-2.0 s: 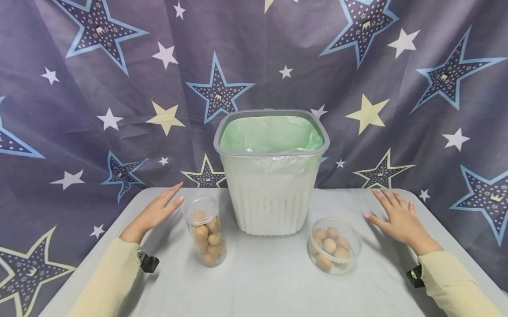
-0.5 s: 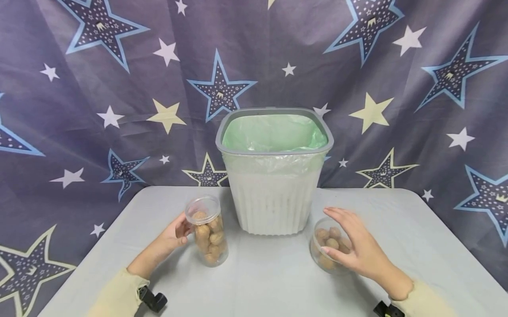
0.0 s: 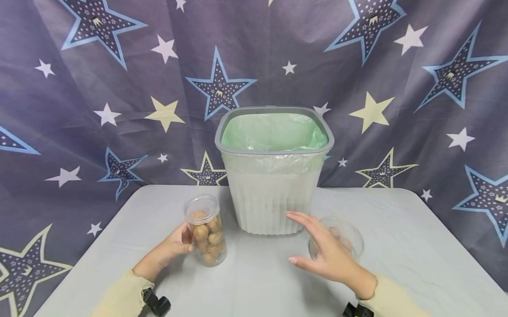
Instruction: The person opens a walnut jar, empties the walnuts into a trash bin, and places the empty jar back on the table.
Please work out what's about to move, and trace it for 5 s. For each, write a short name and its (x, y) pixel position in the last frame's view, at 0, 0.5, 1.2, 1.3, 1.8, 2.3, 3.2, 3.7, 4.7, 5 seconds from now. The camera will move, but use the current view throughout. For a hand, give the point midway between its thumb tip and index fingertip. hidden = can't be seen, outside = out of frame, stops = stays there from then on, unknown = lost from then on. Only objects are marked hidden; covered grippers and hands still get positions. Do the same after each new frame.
tall clear jar of walnuts: (207, 232) (207, 232) (206, 231) (206, 231) (206, 232) (207, 232) (212, 230) (221, 230) (246, 239) (251, 242)
clear screw lid of the tall jar: (202, 208) (202, 208) (202, 208) (202, 208) (201, 207) (201, 207) (212, 206) (224, 209) (266, 214) (277, 216)
right hand: (283, 235) (244, 231) (215, 219) (211, 215) (197, 203) (193, 203) (202, 203) (214, 206) (255, 210) (268, 211)

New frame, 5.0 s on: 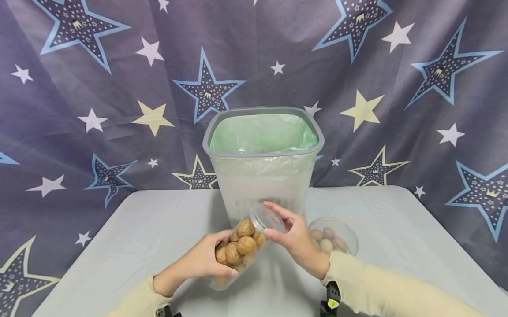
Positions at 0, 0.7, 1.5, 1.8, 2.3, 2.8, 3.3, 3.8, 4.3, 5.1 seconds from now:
tall clear jar of walnuts: (241, 247) (251, 247) (258, 240) (258, 240) (258, 241) (259, 241) (260, 242) (259, 246) (257, 244) (254, 243)
clear screw lid of the tall jar: (268, 219) (282, 224) (289, 218) (289, 217) (290, 218) (291, 220) (291, 221) (294, 222) (291, 223) (285, 223)
left hand: (235, 257) (244, 255) (250, 248) (250, 248) (251, 249) (251, 251) (251, 251) (250, 256) (248, 254) (245, 249)
right hand: (258, 215) (276, 220) (283, 213) (283, 213) (284, 214) stops

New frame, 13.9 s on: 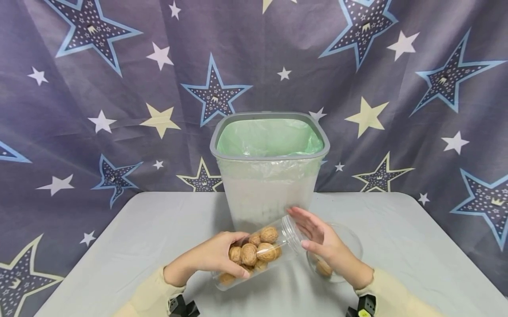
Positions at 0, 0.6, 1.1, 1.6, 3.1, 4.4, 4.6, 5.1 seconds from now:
right hand: (291, 223) (289, 230) (289, 232) (289, 231) (291, 236) (287, 234) stops

